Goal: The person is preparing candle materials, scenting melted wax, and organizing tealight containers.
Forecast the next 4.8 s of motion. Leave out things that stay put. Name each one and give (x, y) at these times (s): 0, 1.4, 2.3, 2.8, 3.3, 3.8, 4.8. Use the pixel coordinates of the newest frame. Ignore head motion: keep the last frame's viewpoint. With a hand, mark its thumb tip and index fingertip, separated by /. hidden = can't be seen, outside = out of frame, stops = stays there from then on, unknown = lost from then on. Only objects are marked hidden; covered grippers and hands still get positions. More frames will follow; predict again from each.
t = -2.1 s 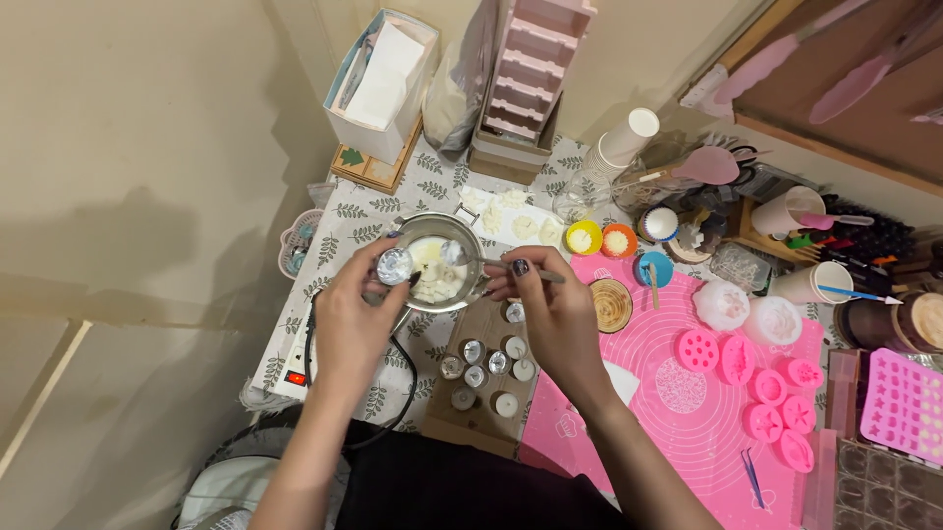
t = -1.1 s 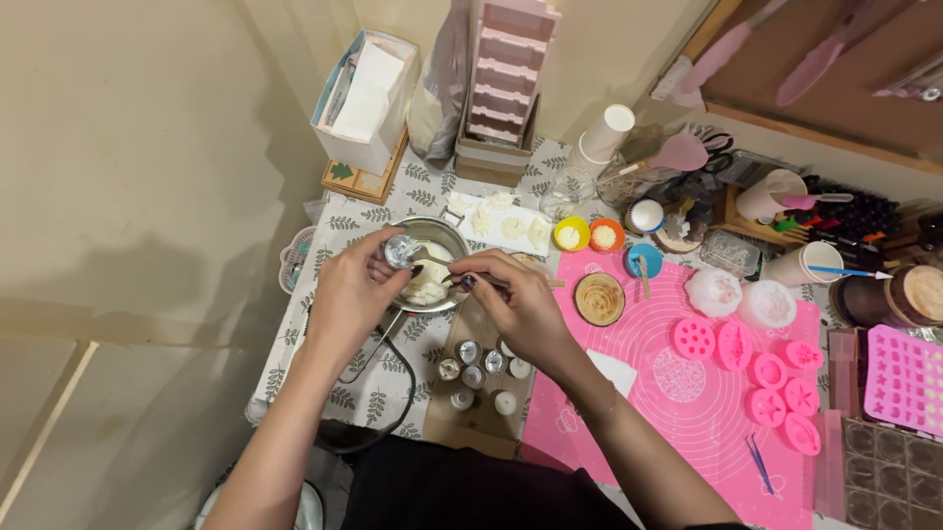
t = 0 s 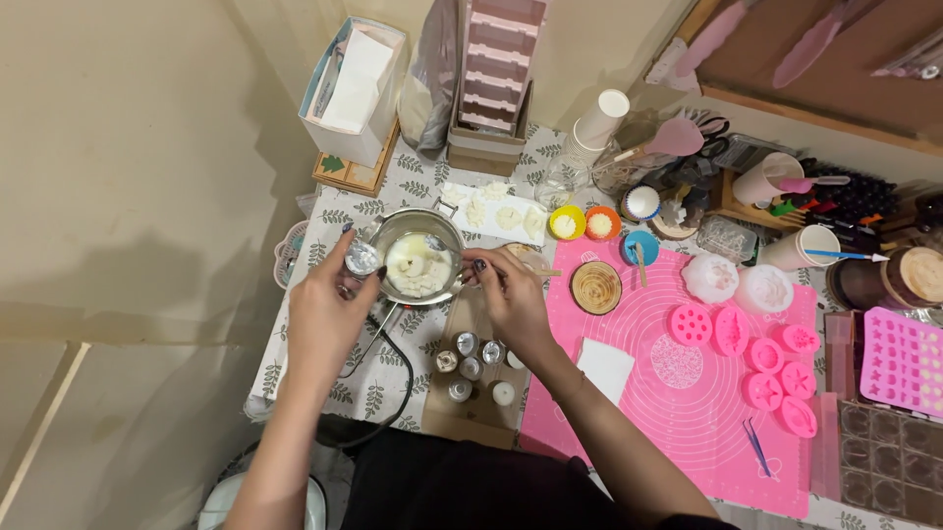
metal spoon: (460, 253) (470, 264) (461, 257) (509, 247) (632, 303) (612, 288) (605, 306)
aluminium tealight cup: (361, 259) (362, 296) (367, 312) (472, 356) (481, 329) (485, 330) (466, 328)
left hand: (373, 280)/(350, 232) (382, 312)/(356, 265) (389, 318)/(356, 287) (494, 367)/(476, 349) (482, 339)/(461, 309) (478, 358)/(454, 333) (480, 332)/(452, 307)
right hand: (481, 267)/(465, 257) (488, 288)/(476, 265) (500, 260)/(479, 253) (556, 256)/(531, 248) (680, 322)/(653, 308) (661, 299)/(632, 288) (653, 315)/(626, 306)

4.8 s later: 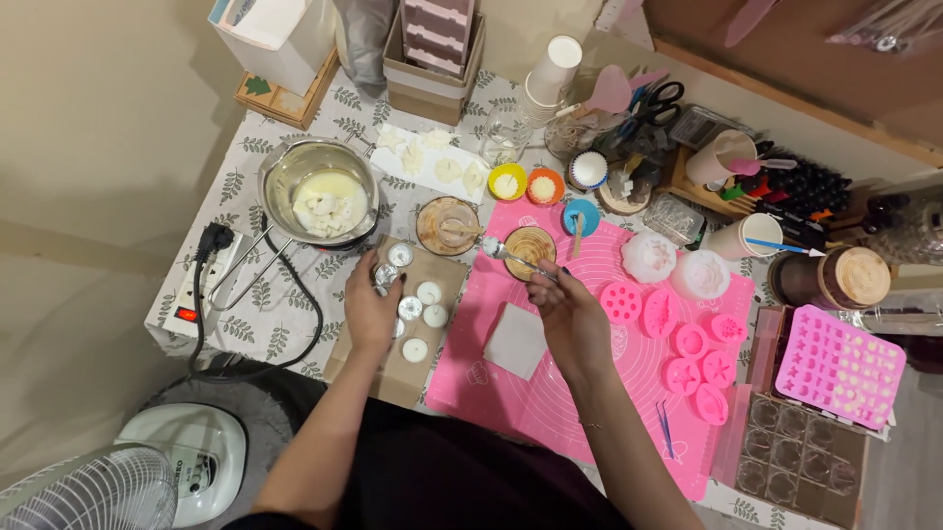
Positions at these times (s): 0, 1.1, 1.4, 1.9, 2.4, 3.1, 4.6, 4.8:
metal spoon: (520, 261) (491, 271) (491, 275) (494, 275) (502, 281) (507, 289) (504, 302) (500, 305)
aluminium tealight cup: (410, 308) (410, 308) (410, 308) (410, 308) (410, 308) (417, 274) stops
left hand: (399, 279)/(372, 251) (366, 346)/(333, 314) (380, 351)/(337, 308) (399, 349)/(365, 303) (422, 329)/(406, 271) (425, 273)/(411, 223) (407, 295)/(400, 239) (409, 315)/(397, 264)
right hand: (566, 273)/(542, 263) (539, 280)/(515, 273) (540, 284)/(515, 278) (539, 286)/(516, 278) (550, 292)/(524, 284) (554, 301)/(529, 293) (548, 314)/(523, 306) (544, 314)/(519, 307)

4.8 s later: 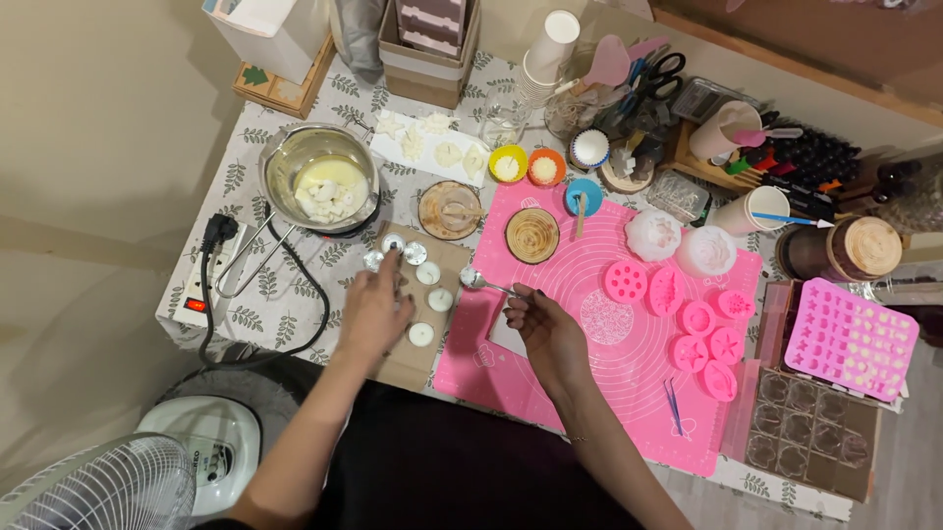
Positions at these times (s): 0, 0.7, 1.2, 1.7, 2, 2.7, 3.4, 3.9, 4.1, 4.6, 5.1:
metal spoon: (497, 287) (486, 285) (425, 290) (468, 280) (480, 272) (487, 282) (493, 285) (506, 280) (514, 274) (535, 296) (523, 284)
tealight cup with white wax: (427, 272) (441, 275) (446, 274) (446, 274) (446, 274) (446, 274) (446, 274) (446, 274) (446, 274) (450, 286) (415, 288)
aluminium tealight cup: (395, 314) (395, 314) (395, 314) (395, 314) (393, 314) (401, 290) (416, 276) (421, 271) (418, 271) (412, 270) (405, 269)
left hand: (407, 301)/(393, 251) (372, 299)/(336, 263) (366, 291)/(343, 251) (379, 319)/(359, 271) (389, 330)/(394, 285) (403, 305)/(402, 259) (416, 289)/(416, 238) (436, 291)/(421, 240) (455, 303)/(442, 254) (455, 300)/(442, 277) (436, 294)/(412, 280)
right hand: (541, 295)/(516, 289) (529, 291)/(504, 285) (446, 286)/(431, 287) (498, 282)/(479, 280) (518, 277)/(496, 272) (524, 286)/(501, 281) (528, 290)/(506, 286) (547, 284)/(518, 280) (561, 281)/(529, 276) (583, 303)/(551, 298) (565, 286)/(535, 285)

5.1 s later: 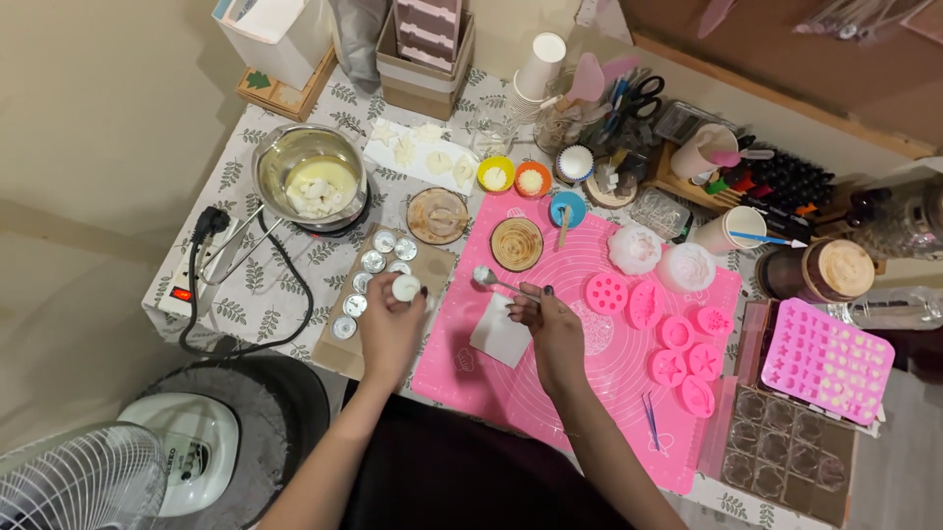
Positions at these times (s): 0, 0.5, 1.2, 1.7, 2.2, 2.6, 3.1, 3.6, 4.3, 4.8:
metal spoon: (510, 287) (398, 275) (311, 253) (307, 248) (311, 239) (328, 248) (358, 229) (350, 216) (320, 159) (314, 152)
tealight cup with white wax: (405, 287) (377, 268) (329, 255) (310, 231) (316, 234) (332, 242) (338, 213) (329, 205) (299, 144) (299, 149)
left hand: (424, 292)/(402, 278) (383, 285)/(364, 249) (317, 268)/(299, 233) (295, 245)/(274, 209) (305, 248)/(283, 210) (324, 255)/(305, 219) (317, 257)/(300, 189) (279, 184)/(318, 163) (268, 136)/(286, 121) (263, 123)/(301, 129)
right hand: (550, 290)/(521, 289) (435, 292)/(416, 278) (330, 283)/(318, 258) (325, 269)/(320, 247) (324, 262)/(330, 255) (343, 264)/(343, 255) (374, 245)/(369, 234) (361, 234)/(362, 234) (337, 172)/(328, 172) (337, 164)/(327, 154)

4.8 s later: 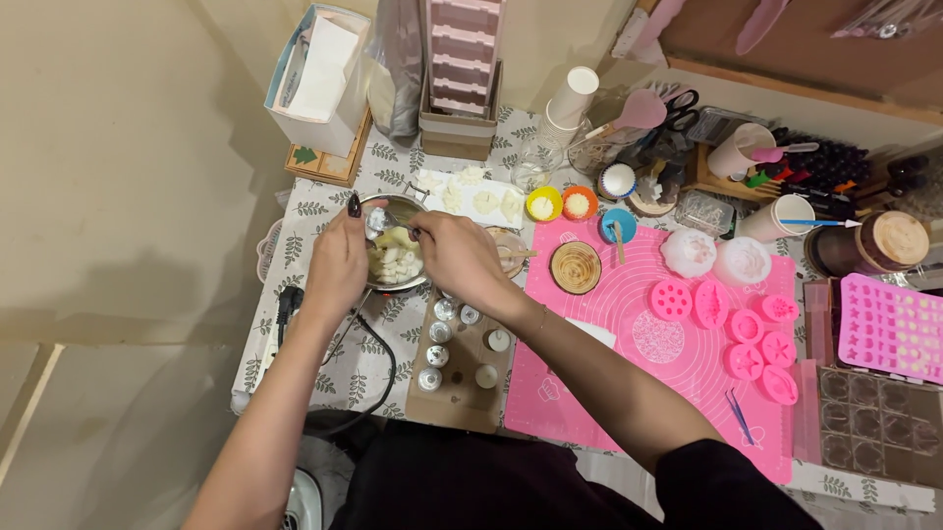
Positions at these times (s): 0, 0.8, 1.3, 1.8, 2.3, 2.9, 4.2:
metal spoon: (401, 225) (395, 239) (406, 230) (412, 241) (407, 246) stops
tealight cup with white wax: (374, 221) (376, 239) (376, 222) (387, 232) (385, 241) stops
left hand: (354, 208)/(380, 203) (361, 218)/(371, 252) (353, 215)/(384, 226) (367, 225)/(392, 210) (372, 234)/(397, 225) (368, 233)/(393, 250) (372, 231)/(405, 229)
right hand: (426, 234)/(411, 224) (427, 248)/(405, 235) (426, 243)/(417, 236) (419, 244)/(406, 258) (419, 248)/(402, 264) (407, 264)/(393, 275) (408, 252)/(400, 268)

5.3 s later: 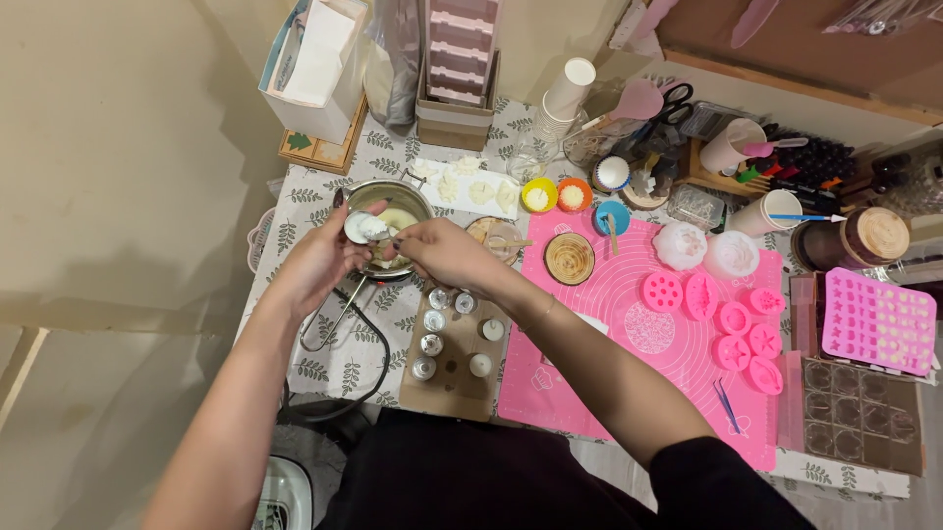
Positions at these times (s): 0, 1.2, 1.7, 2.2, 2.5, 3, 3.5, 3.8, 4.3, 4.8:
metal spoon: (395, 236) (386, 233) (393, 224) (414, 226) (394, 226) (383, 233) (380, 233) (381, 229) (398, 219) (414, 224)
left hand: (344, 204)/(386, 206) (355, 211)/(387, 227) (337, 203)/(363, 232) (319, 218)/(352, 212) (326, 220)/(360, 218) (342, 210)/(352, 245) (346, 218)/(360, 252) (344, 210)/(358, 245) (339, 205)/(360, 231) (326, 208)/(361, 228)
right hand: (403, 244)/(390, 258) (391, 246)/(384, 258) (400, 236)/(389, 249) (428, 232)/(424, 229) (420, 232)/(409, 227) (402, 245)/(399, 241) (398, 236)/(385, 235) (398, 231)/(384, 230) (413, 226)/(404, 226) (430, 231)/(419, 230)

